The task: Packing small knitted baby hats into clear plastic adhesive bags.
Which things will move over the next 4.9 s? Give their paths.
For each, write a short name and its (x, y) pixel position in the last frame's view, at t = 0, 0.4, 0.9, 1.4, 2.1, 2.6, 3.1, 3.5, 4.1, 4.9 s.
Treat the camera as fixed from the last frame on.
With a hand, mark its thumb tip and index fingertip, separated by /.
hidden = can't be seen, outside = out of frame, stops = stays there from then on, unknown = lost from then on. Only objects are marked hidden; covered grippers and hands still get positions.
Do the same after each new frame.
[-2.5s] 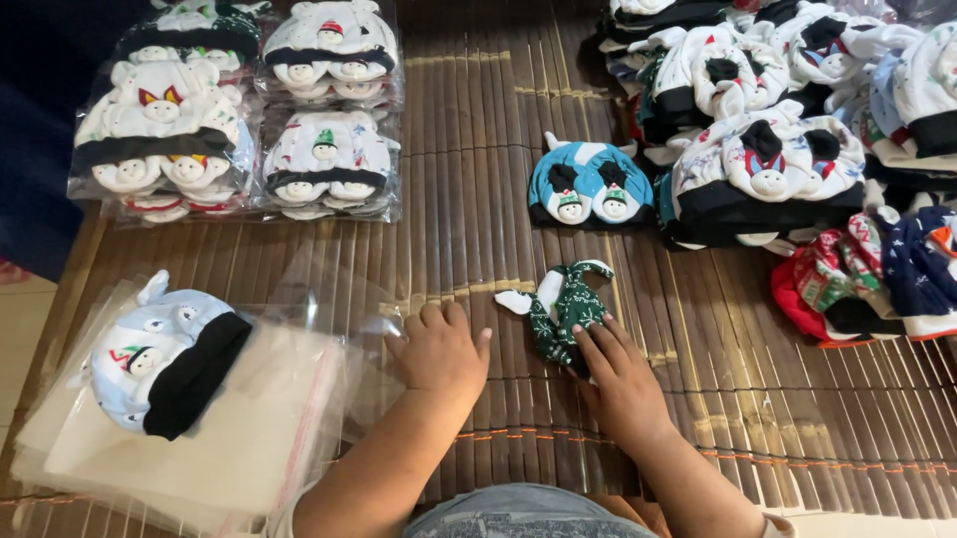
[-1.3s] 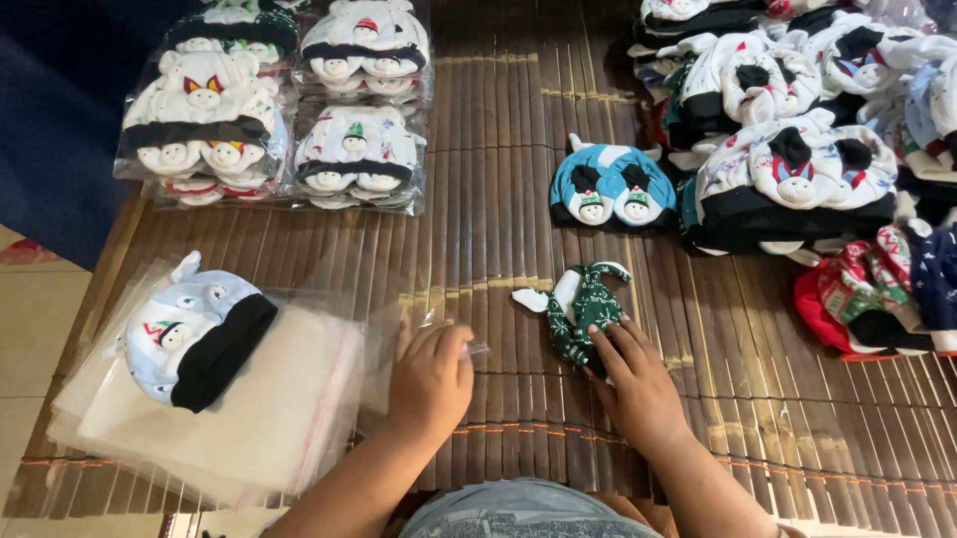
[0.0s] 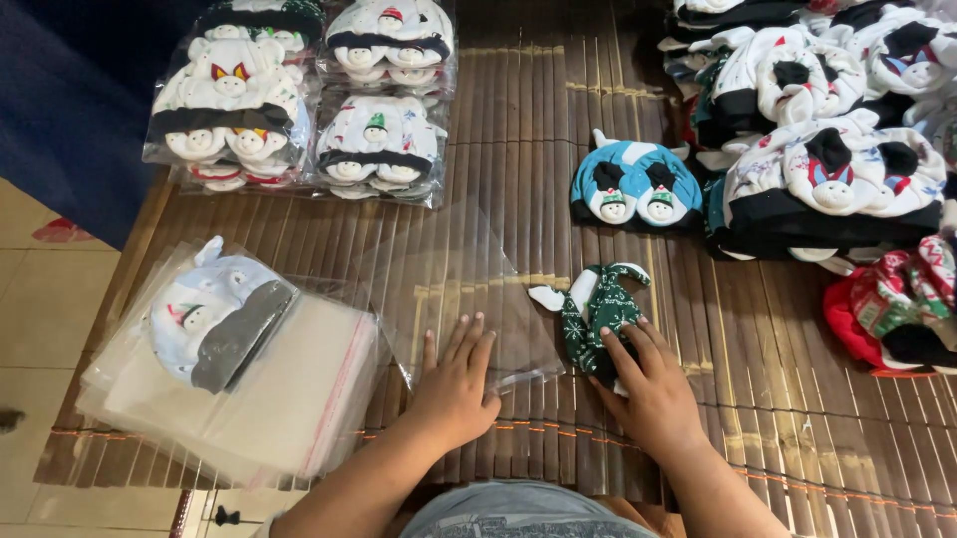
green patterned baby hat with booties: (600, 318) (617, 316) (625, 391) (609, 372) (623, 357) (607, 339) (597, 336) (586, 338) (566, 330) (549, 295)
clear plastic adhesive bag: (456, 296) (470, 284) (486, 267) (488, 259) (507, 259) (503, 254) (503, 251) (500, 251) (531, 266) (538, 277)
left hand: (491, 391)/(488, 334) (508, 352)/(508, 311) (540, 306)/(542, 283) (540, 302)/(546, 281) (556, 325)/(548, 270) (569, 364)/(551, 312) (542, 335)/(539, 300) (516, 318)/(518, 300) (553, 352)/(563, 307) (583, 380)/(596, 338)
right hand: (596, 378)/(605, 330) (640, 362)/(650, 319) (678, 452)/(666, 381) (645, 402)/(630, 357) (659, 371)/(653, 339) (633, 358)/(639, 333) (616, 369)/(632, 338) (604, 381)/(616, 339) (584, 383)/(596, 339) (557, 359)/(593, 311)

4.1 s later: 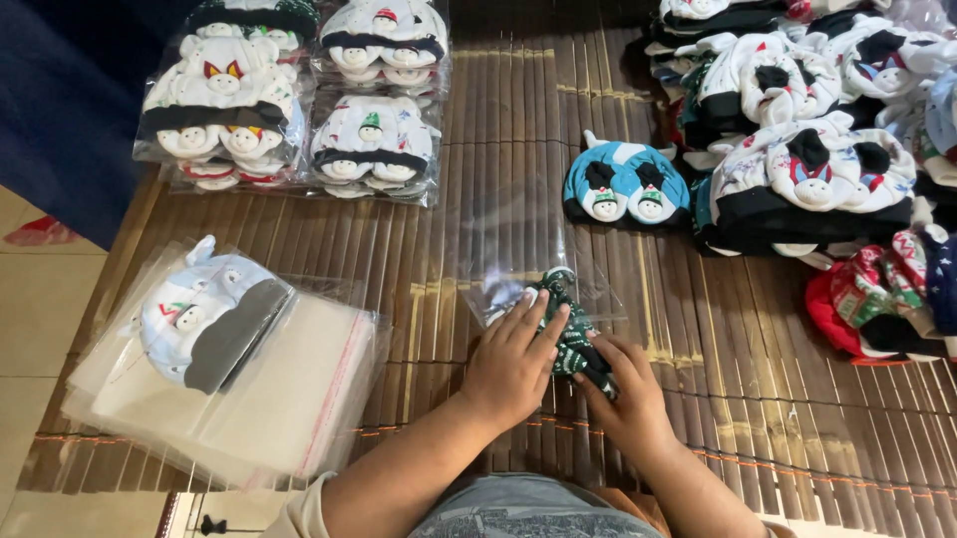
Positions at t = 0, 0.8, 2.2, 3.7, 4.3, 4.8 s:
green patterned baby hat with booties: (565, 329) (547, 295) (518, 258) (522, 259) (525, 260) (533, 263)
clear plastic adhesive bag: (531, 266) (539, 276) (528, 276) (525, 279) (530, 284) (536, 286)
left hand: (553, 351)/(562, 306) (584, 377)/(596, 335) (582, 387)/(604, 354) (484, 315)/(450, 277) (478, 310)/(450, 268) (480, 311)/(461, 268)
right hand: (582, 381)/(594, 338) (555, 357)/(591, 310) (518, 319)/(508, 279) (592, 290)/(597, 287) (592, 302)/(597, 284) (593, 305)/(598, 296)

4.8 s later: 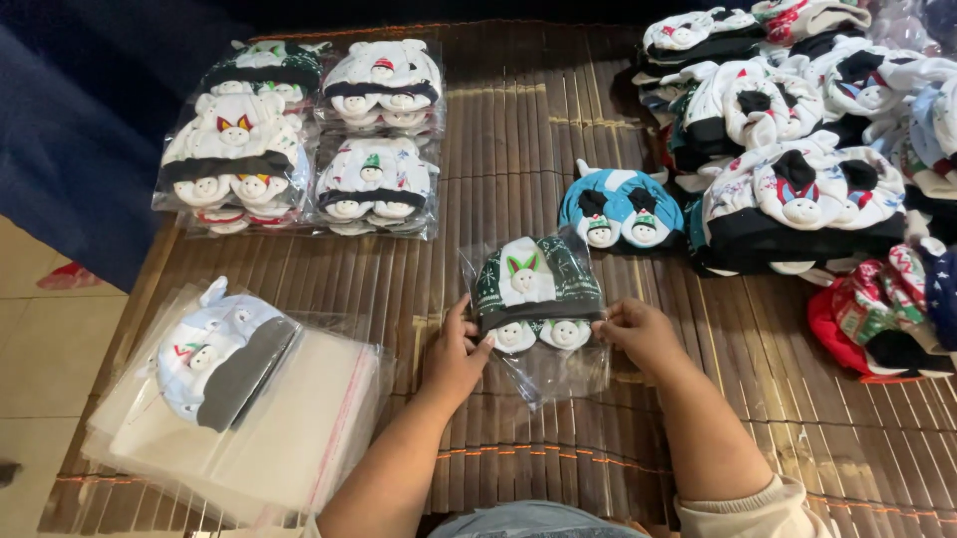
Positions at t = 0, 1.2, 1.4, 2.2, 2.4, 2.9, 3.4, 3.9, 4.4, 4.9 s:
green patterned baby hat with booties: (535, 291) (542, 298) (542, 298) (542, 298) (542, 298) (542, 298) (542, 298) (543, 311) stops
clear plastic adhesive bag: (540, 314) (543, 345) stops
left hand: (485, 340)/(465, 299) (530, 296)/(536, 250) (531, 303)/(535, 254) (537, 298)/(533, 255) (538, 299)/(532, 255) (536, 301)/(530, 257) (491, 303)/(476, 279) (482, 347)/(466, 362) (476, 364)/(471, 374) (478, 363)/(477, 369)
right hand: (598, 330)/(603, 321) (540, 297)/(549, 260) (541, 301)/(547, 261) (543, 304)/(552, 262) (543, 303)/(551, 262) (542, 304)/(549, 264) (602, 303)/(621, 261) (618, 357)/(627, 340) (622, 368)/(626, 371) (625, 375)/(624, 367)

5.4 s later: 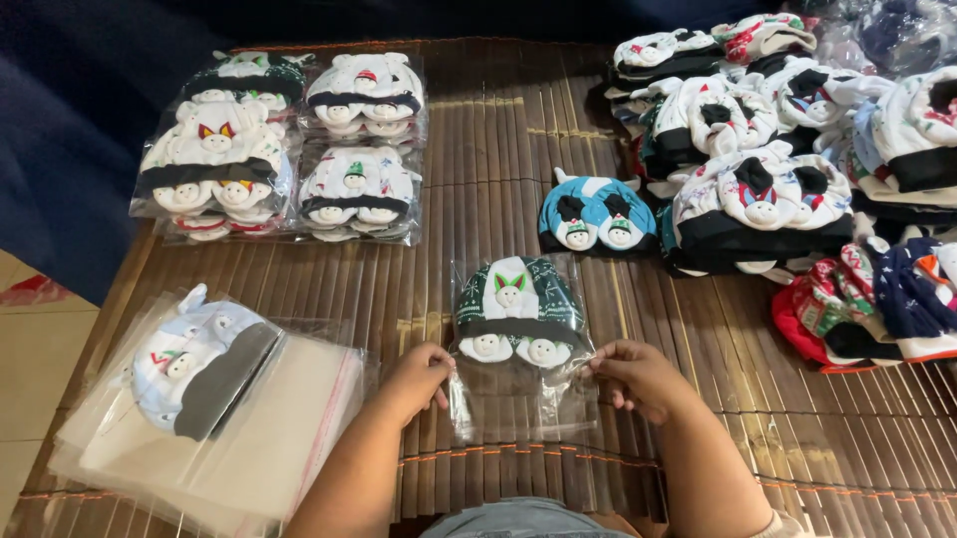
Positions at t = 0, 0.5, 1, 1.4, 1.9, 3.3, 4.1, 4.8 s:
clear plastic adhesive bag: (520, 344) (521, 345) (516, 339) (516, 343) (514, 324) (513, 305) stops
left hand: (449, 366)/(451, 365) (450, 365)/(452, 363) (444, 352)/(449, 352) (455, 365)/(453, 362) (446, 352)/(454, 348) (445, 339)/(445, 341) (473, 322)/(461, 287) (506, 314)/(502, 266)
right hand: (598, 364)/(597, 359) (592, 366)/(593, 360) (594, 356)/(593, 354) (582, 372)/(581, 366) (586, 360)/(585, 354) (581, 345)/(577, 352) (553, 328)/(583, 279) (508, 318)/(519, 272)

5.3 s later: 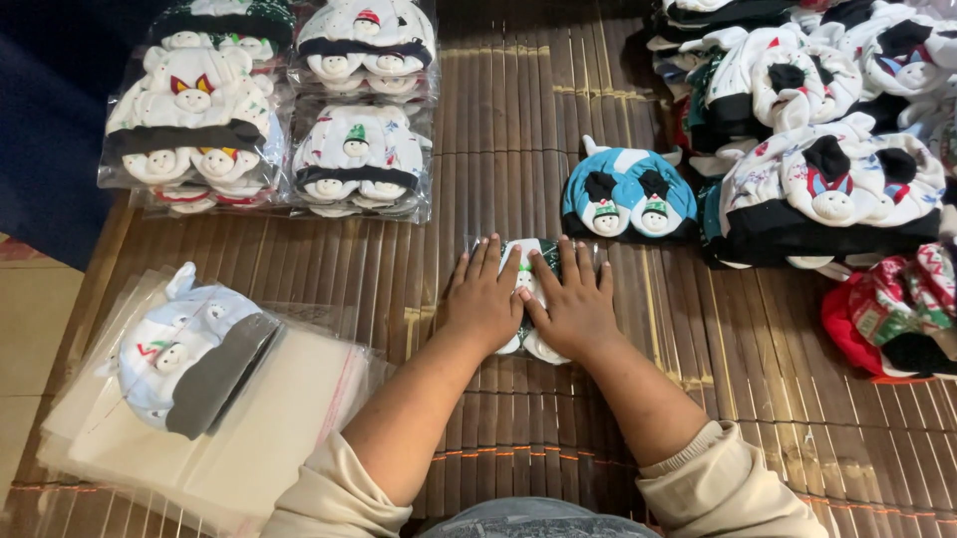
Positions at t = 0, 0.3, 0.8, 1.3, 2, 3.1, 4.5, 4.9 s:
green patterned baby hat with booties: (529, 294) (529, 294) (529, 294) (529, 294) (529, 294) (526, 298) (459, 110) (399, 141)
clear plastic adhesive bag: (529, 294) (529, 294) (529, 294) (529, 294) (529, 294) (529, 298) (461, 114) (401, 145)
left hand: (518, 293)/(516, 248) (519, 300)/(515, 253) (520, 304)/(509, 249) (521, 299)/(508, 250) (524, 302)/(485, 247) (455, 308)/(444, 313) (391, 108)/(390, 88) (344, 133)/(333, 121)
right hand: (524, 296)/(536, 255) (525, 301)/(537, 261) (522, 304)/(543, 257) (524, 302)/(540, 259) (528, 303)/(553, 257) (523, 363)/(516, 311) (558, 339)/(567, 291) (556, 339)/(567, 293)

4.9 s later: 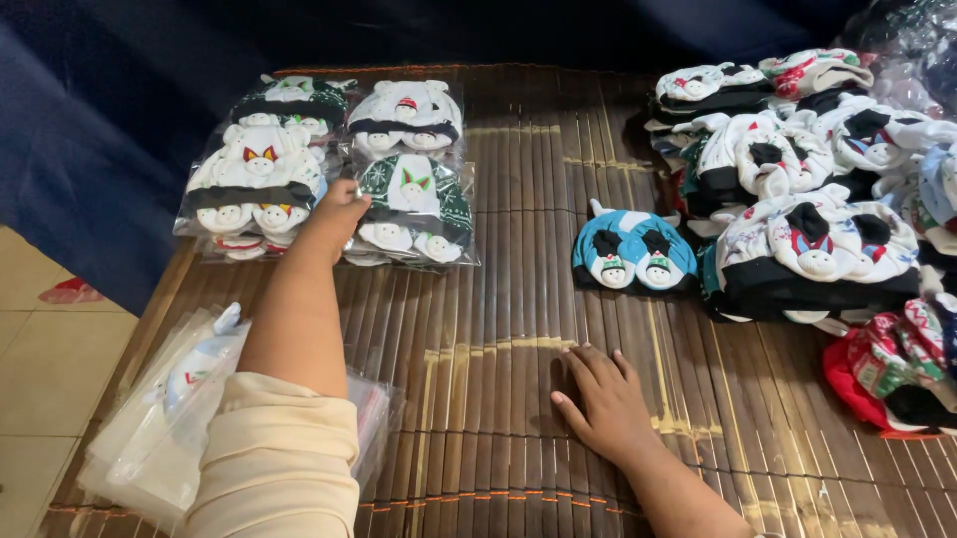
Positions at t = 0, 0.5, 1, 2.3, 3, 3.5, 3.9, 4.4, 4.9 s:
green patterned baby hat with booties: (414, 206) (404, 215) (383, 213) stops
clear plastic adhesive bag: (416, 209) (404, 218) (384, 215) stops
turquoise and white horned baby hat: (634, 247) (634, 247) (634, 247) (635, 253) (543, 311) (525, 348) stops
turquoise baby bootie: (609, 256) (609, 256) (609, 256) (610, 262) (515, 331) (499, 372) (491, 360) (433, 319) (441, 337)
turquoise baby bootie: (658, 256) (658, 256) (658, 256) (658, 262) (569, 328) (552, 367) (552, 359) (632, 324) (614, 335)
left hand: (366, 199)/(357, 187) (379, 200)/(375, 187) (442, 234)/(418, 195) (592, 281)/(603, 265) (499, 354)/(505, 342) (509, 413)/(521, 372) (491, 389)/(502, 357) (434, 343)/(436, 312) (459, 372)/(455, 357)
right hand: (557, 396)/(567, 351) (555, 399)/(569, 352) (553, 400)/(568, 355) (647, 313)/(651, 271) (571, 362)/(559, 344) (556, 409)/(543, 376) (553, 400)/(546, 372) (663, 333)/(660, 328) (614, 381)/(610, 352)

